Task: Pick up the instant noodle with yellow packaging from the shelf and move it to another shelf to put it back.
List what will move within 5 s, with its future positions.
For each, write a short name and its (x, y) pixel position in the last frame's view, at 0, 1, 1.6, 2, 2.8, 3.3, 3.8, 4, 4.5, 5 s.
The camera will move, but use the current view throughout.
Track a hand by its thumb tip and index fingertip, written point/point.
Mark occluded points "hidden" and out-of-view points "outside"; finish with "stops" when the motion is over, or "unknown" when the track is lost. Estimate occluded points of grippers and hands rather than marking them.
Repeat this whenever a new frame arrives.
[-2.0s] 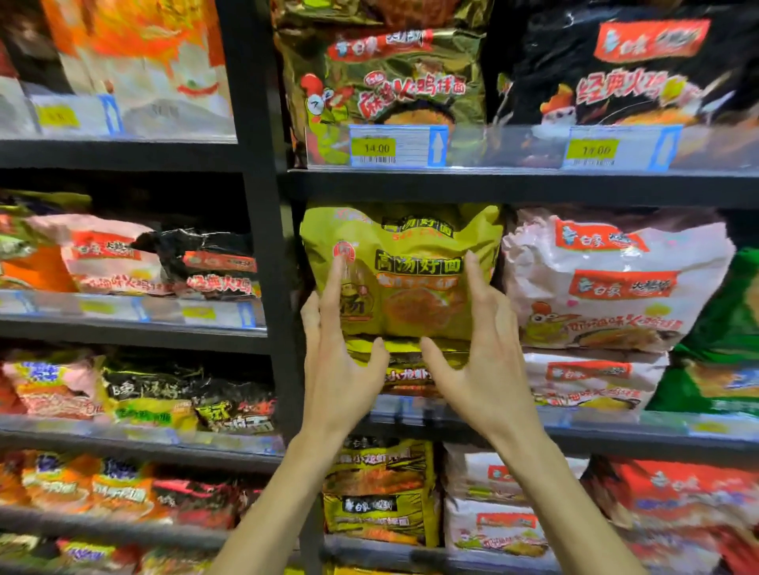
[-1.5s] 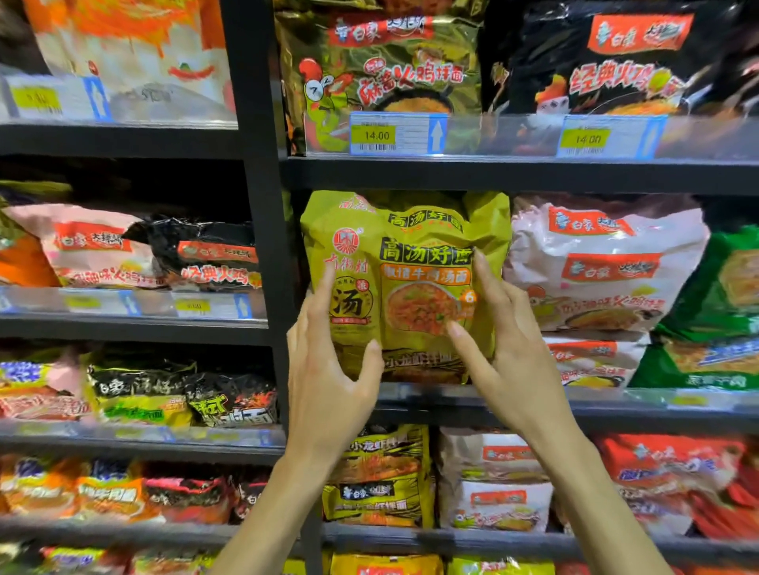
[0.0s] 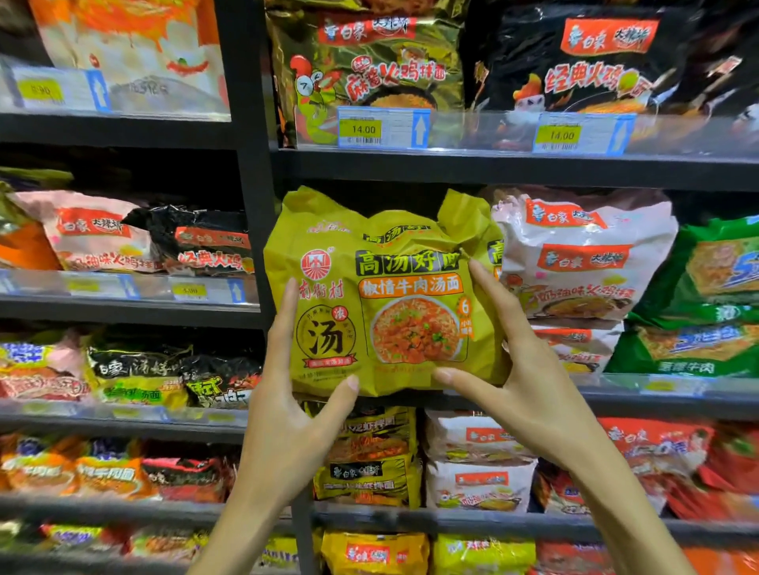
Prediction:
yellow instant soup noodle multipack: (384, 294) (493, 486) hidden hidden hidden hidden outside outside outside outside
left hand: (360, 374)/(295, 275) outside/(309, 480) unknown
right hand: (438, 377)/(470, 265) outside/(669, 499) unknown

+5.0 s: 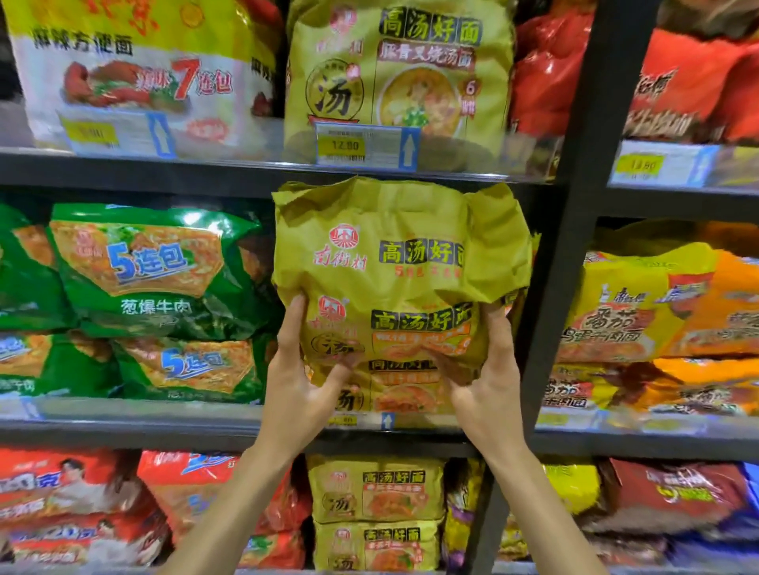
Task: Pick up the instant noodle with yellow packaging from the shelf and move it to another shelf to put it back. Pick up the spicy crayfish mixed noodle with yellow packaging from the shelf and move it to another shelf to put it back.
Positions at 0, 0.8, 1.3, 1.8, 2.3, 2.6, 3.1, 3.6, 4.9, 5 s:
yellow instant soup noodle multipack: (401, 270) (394, 273) (391, 278) (393, 283) (392, 281) (390, 282) (421, 285) stops
left hand: (348, 360)/(305, 289) (358, 313)/(308, 240) (341, 311)/(310, 248) (334, 325)/(302, 260) (324, 336)/(295, 270) (318, 345)/(302, 284) (351, 420)/(357, 376) outside/(525, 501) outside outside
right hand: (431, 360)/(483, 291) (427, 301)/(478, 240) (439, 308)/(484, 249) (444, 337)/(487, 263) (449, 346)/(483, 272) (458, 367)/(478, 296) (503, 480)/(504, 402) outside unknown

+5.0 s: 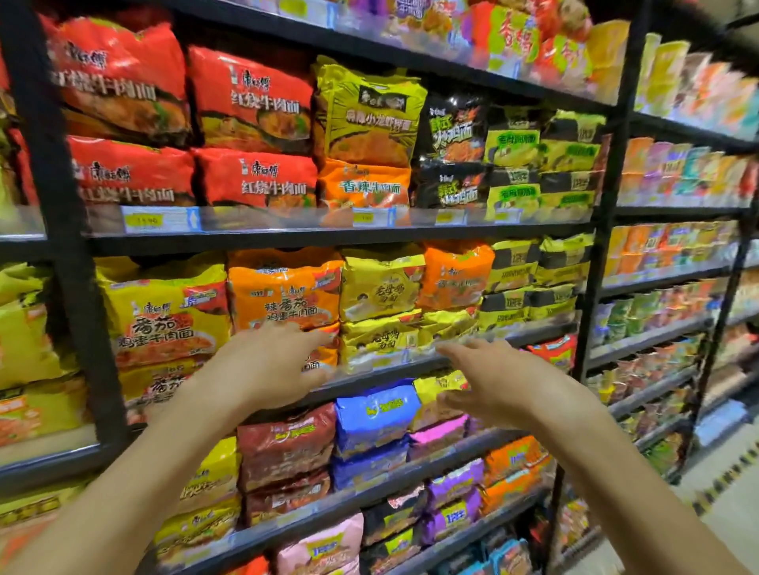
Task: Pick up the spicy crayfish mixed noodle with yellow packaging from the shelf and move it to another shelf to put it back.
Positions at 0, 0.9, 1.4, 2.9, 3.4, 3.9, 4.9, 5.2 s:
yellow spicy crayfish noodle multipack: (369, 116) (369, 116) (369, 116) (399, 119) (398, 173) (346, 350) hidden hidden
left hand: (340, 365)/(340, 328) (371, 197)/(357, 168) (359, 138)/(350, 89) (377, 166)/(363, 109) (385, 221)/(364, 161) (363, 409)/(350, 384) unknown
right hand: (435, 393)/(431, 339) (419, 212)/(414, 182) (414, 159)/(415, 128) (418, 169)/(445, 113) (422, 219)/(447, 163) (388, 389)/(387, 309) unknown

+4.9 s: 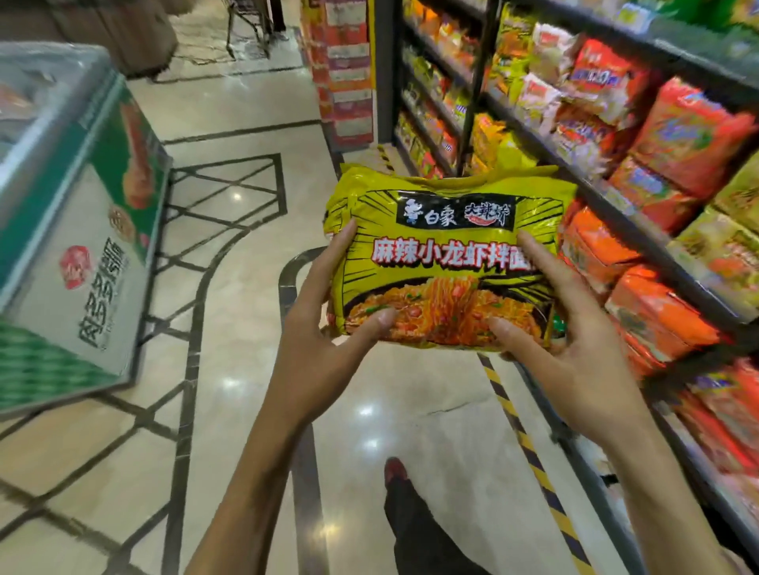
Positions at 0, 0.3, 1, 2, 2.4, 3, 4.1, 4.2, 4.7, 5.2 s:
yellow spicy crayfish noodle multipack: (446, 258) (407, 152) (372, 45) outside outside outside outside outside outside outside
left hand: (392, 313)/(351, 227) (369, 199)/(336, 136) (350, 80)/(334, 39) outside outside outside outside outside outside outside
right hand: (494, 320)/(524, 235) (444, 199)/(458, 136) (398, 79)/(405, 34) outside outside outside outside outside outside outside

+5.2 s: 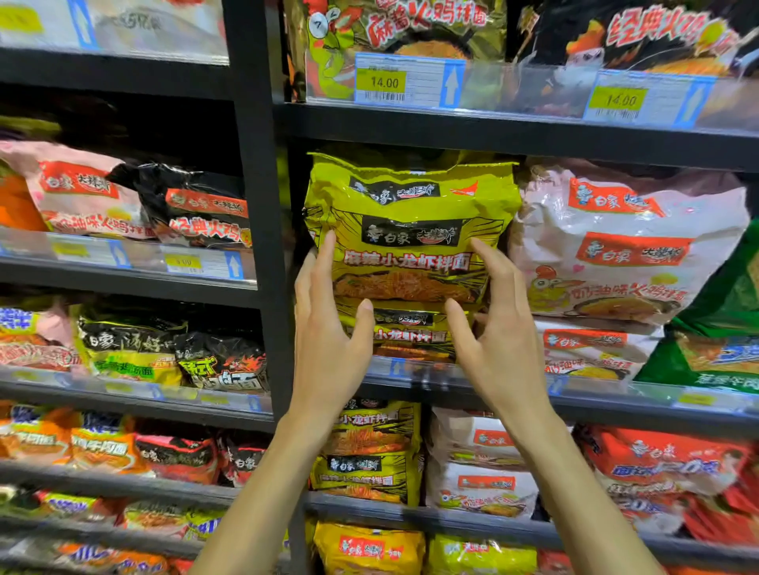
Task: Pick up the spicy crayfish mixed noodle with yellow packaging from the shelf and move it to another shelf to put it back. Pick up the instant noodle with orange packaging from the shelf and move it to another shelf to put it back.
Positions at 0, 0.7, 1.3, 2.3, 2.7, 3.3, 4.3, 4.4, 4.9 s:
left hand: (363, 299)/(327, 231) (384, 360)/(382, 313) (587, 487)/(567, 399) unknown
right hand: (453, 301)/(478, 239) (486, 373)/(486, 307) (755, 564)/(731, 443) unknown

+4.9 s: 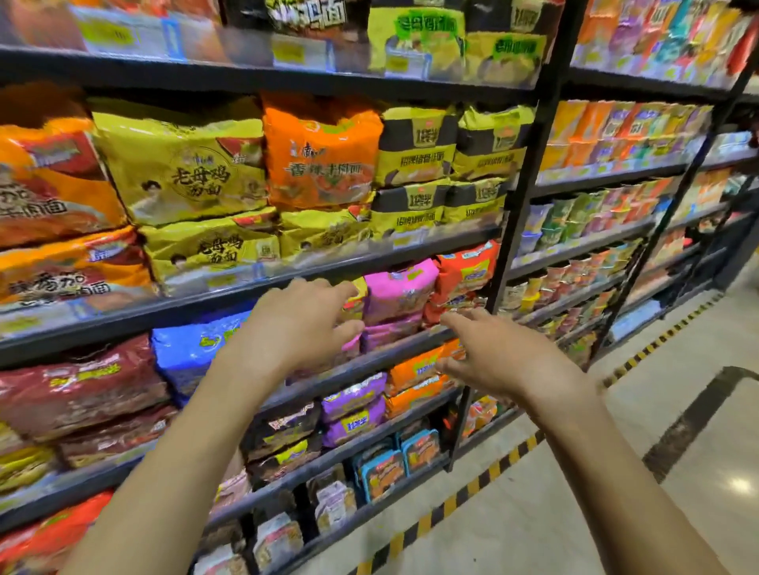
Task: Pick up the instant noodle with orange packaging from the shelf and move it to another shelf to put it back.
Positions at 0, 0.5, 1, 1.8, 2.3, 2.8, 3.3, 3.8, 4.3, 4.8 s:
orange spicy beef noodle multipack: (323, 154) (323, 154) (326, 149) (334, 154) (344, 155) (363, 163) (275, 211) (147, 54) outside outside
left hand: (366, 320)/(358, 287) (318, 223)/(303, 189) (310, 197)/(282, 144) (328, 191)/(296, 142) (331, 197)/(297, 145) (349, 210)/(307, 153) (255, 280)/(165, 190) (105, 160)/outside outside outside
right hand: (433, 357)/(438, 315) (394, 229)/(390, 208) (367, 190)/(373, 143) (365, 191)/(388, 141) (375, 192)/(405, 133) (397, 211)/(429, 141) (337, 267)/(359, 175) (245, 152)/(272, 6) outside outside

